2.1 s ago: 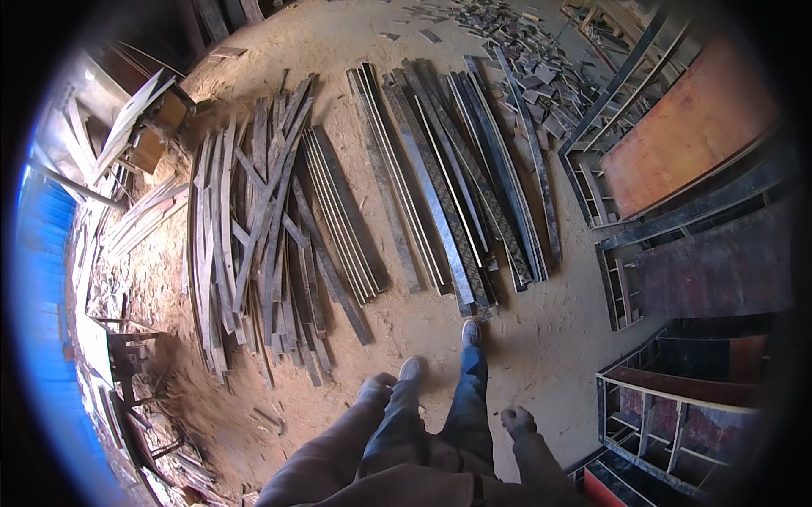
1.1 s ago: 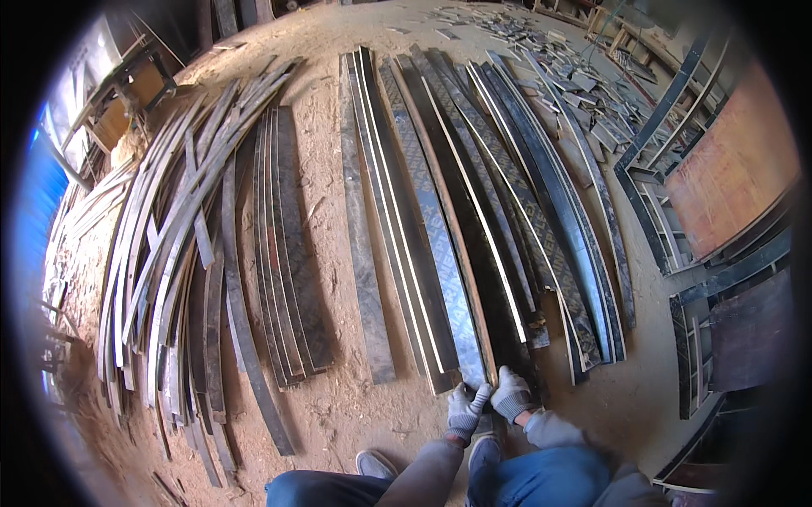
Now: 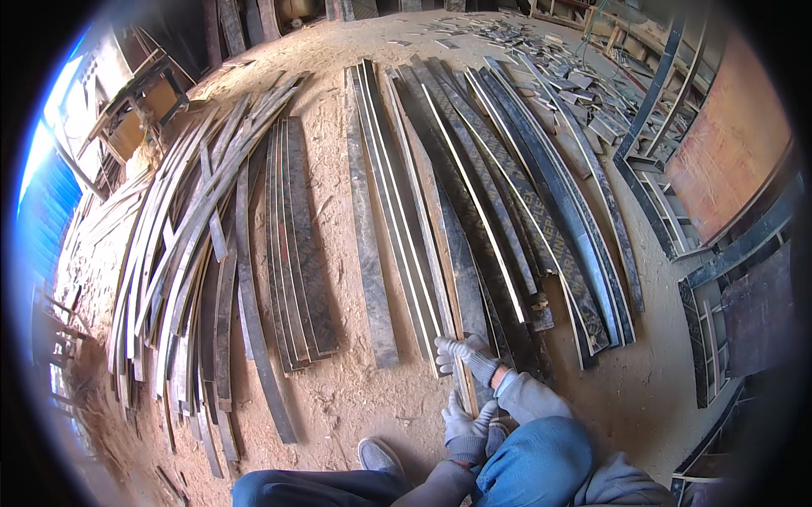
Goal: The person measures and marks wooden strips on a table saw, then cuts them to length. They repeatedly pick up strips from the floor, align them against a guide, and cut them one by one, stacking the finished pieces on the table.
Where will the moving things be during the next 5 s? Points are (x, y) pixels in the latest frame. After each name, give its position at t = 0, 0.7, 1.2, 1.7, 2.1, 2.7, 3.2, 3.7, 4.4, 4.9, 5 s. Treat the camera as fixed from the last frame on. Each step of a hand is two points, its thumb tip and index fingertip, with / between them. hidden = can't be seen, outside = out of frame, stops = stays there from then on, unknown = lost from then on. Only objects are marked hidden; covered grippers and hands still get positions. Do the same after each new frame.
bundle of dark plywood strips: (429, 241) (398, 260) (356, 260) (363, 243) (360, 251) (367, 266) (386, 286) (398, 300) (375, 255) (383, 255) (386, 259)
short yellow-printed plywood strip: hidden (472, 229) (472, 229) (472, 229) (472, 229) (459, 233) (476, 277) (448, 278) (405, 217) (325, 260) (325, 260)
left hand: (497, 407)/(449, 392) (465, 432)/(434, 420) (399, 405)/(394, 409) (410, 391)/(432, 395) (414, 404)/(422, 407) (423, 400)/(429, 399) (437, 392)/(441, 398) (448, 393)/(469, 388) (463, 401)/(458, 400) (467, 402)/(466, 400) (472, 400)/(463, 402)
right hand: (438, 340)/(441, 345) (409, 350)/(411, 359) (463, 297)/(492, 266) (512, 292)/(508, 276) (491, 323)/(511, 282) (488, 343)/(510, 319) (492, 372)/(523, 341) (459, 351)/(462, 347) (432, 351)/(451, 332) (429, 346)/(443, 333) (433, 348)/(440, 342)

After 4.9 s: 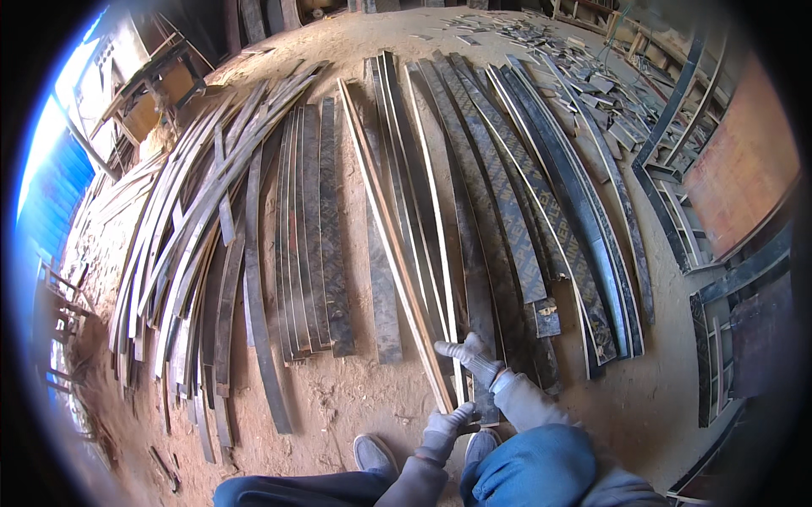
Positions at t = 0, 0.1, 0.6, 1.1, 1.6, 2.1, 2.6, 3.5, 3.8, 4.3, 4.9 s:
bundle of dark plywood strips: (393, 247) (396, 251) (387, 254) (400, 275) (335, 215) (322, 196) (346, 228) (348, 209) (340, 215) (364, 208) (364, 222)
long grey plywood strip: (472, 253) (472, 253) (472, 253) (472, 253) (472, 253) (472, 253) (472, 253) (472, 253) (472, 247) (471, 234) (460, 186)
left hand: (470, 404)/(469, 403) (475, 403)/(465, 404) (463, 412)/(446, 411) (444, 400)/(450, 400) (338, 372)/(429, 377) (353, 482)/(380, 471) (394, 479)/(409, 483) (410, 458)/(426, 459) (366, 424)/(398, 434) (403, 415)/(426, 416) (405, 409)/(423, 412)
right hand: (435, 344)/(450, 331) (439, 347)/(447, 340) (417, 351)/(418, 351) (407, 327)/(420, 343) (315, 242)/(384, 283) (415, 354)/(411, 361) (504, 383)/(539, 348) (458, 330)/(465, 337) (438, 322)/(459, 305) (469, 368)/(495, 355) (465, 311)/(465, 294)

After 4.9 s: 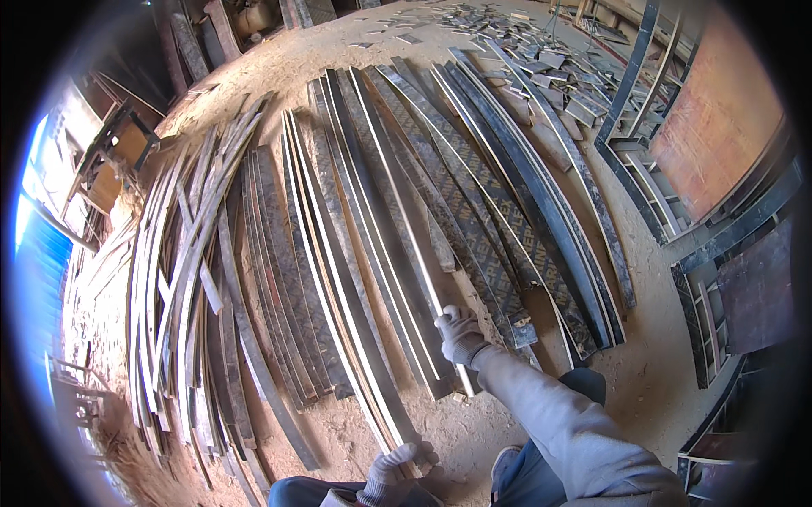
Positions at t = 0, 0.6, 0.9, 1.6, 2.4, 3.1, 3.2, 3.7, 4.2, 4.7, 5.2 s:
bundle of dark plywood strips: (332, 292) (340, 288) (342, 283) (342, 271) (351, 298) (345, 295) (348, 295) (343, 285) (336, 294) (332, 295) (279, 324)
long grey plywood strip: (412, 241) (392, 206) stops
printed plywood strip with pale end patch: (469, 247) (458, 244) (431, 246) (428, 233) stops
thin black lettered plywood strip: hidden hidden (470, 257) (378, 277) (380, 309) (365, 302) (367, 297) (381, 277) (381, 307) (433, 379) (492, 346)
left hand: (403, 446)/(420, 442) (410, 445)/(424, 447) (417, 440)/(426, 435) (426, 430)/(435, 430) (437, 435)/(451, 427) (416, 439)/(443, 434) (424, 438)/(442, 429) (423, 432)/(433, 434) (406, 440)/(422, 432) (398, 438)/(402, 439) (312, 460)/(351, 450)
right hand: (446, 335)/(443, 319) (474, 321)/(501, 289) (450, 307)/(457, 301) (411, 415)/(433, 394) (403, 402)/(415, 359) (384, 403)/(397, 350) (393, 400)/(407, 350) (427, 360)/(430, 367) (432, 364)/(436, 376) (513, 422)/(522, 445) (587, 372)/(611, 361)

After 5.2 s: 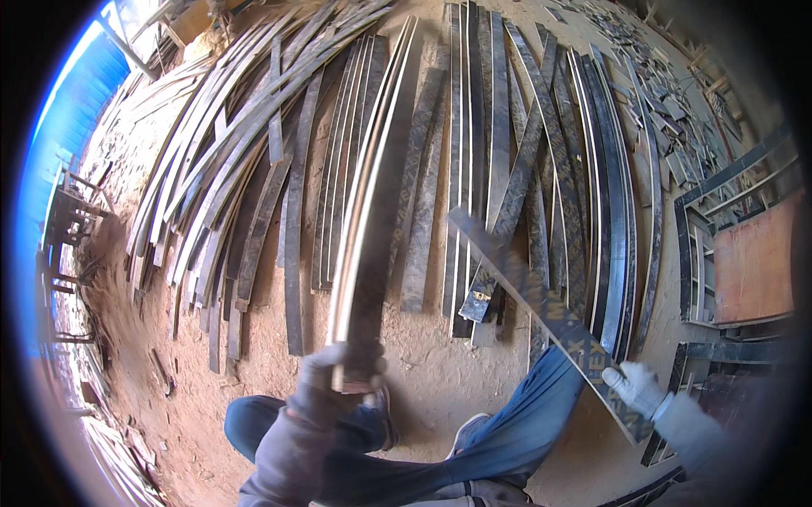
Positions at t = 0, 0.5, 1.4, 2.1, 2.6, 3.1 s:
bundle of dark plywood strips: (374, 190) (332, 198) (376, 178) (413, 179) (414, 179) (425, 178)
thin black lettered plywood strip: (539, 311) (396, 218) (476, 146) (246, 106) stops
long yellow-printed plywood strip: (565, 165) (565, 165) (565, 165) (568, 198) (557, 182) (535, 200)
left hand: (338, 344)/(377, 349) (272, 323)/(330, 338) (379, 345)/(380, 350) (386, 353)/(391, 360) (384, 352)/(390, 359) (394, 350)/(402, 362)
right hand: (601, 376)/(617, 380) (382, 240)/(415, 245) (502, 327)/(506, 286) (526, 276)/(562, 266) (559, 283)/(566, 289) (539, 275)/(537, 290)

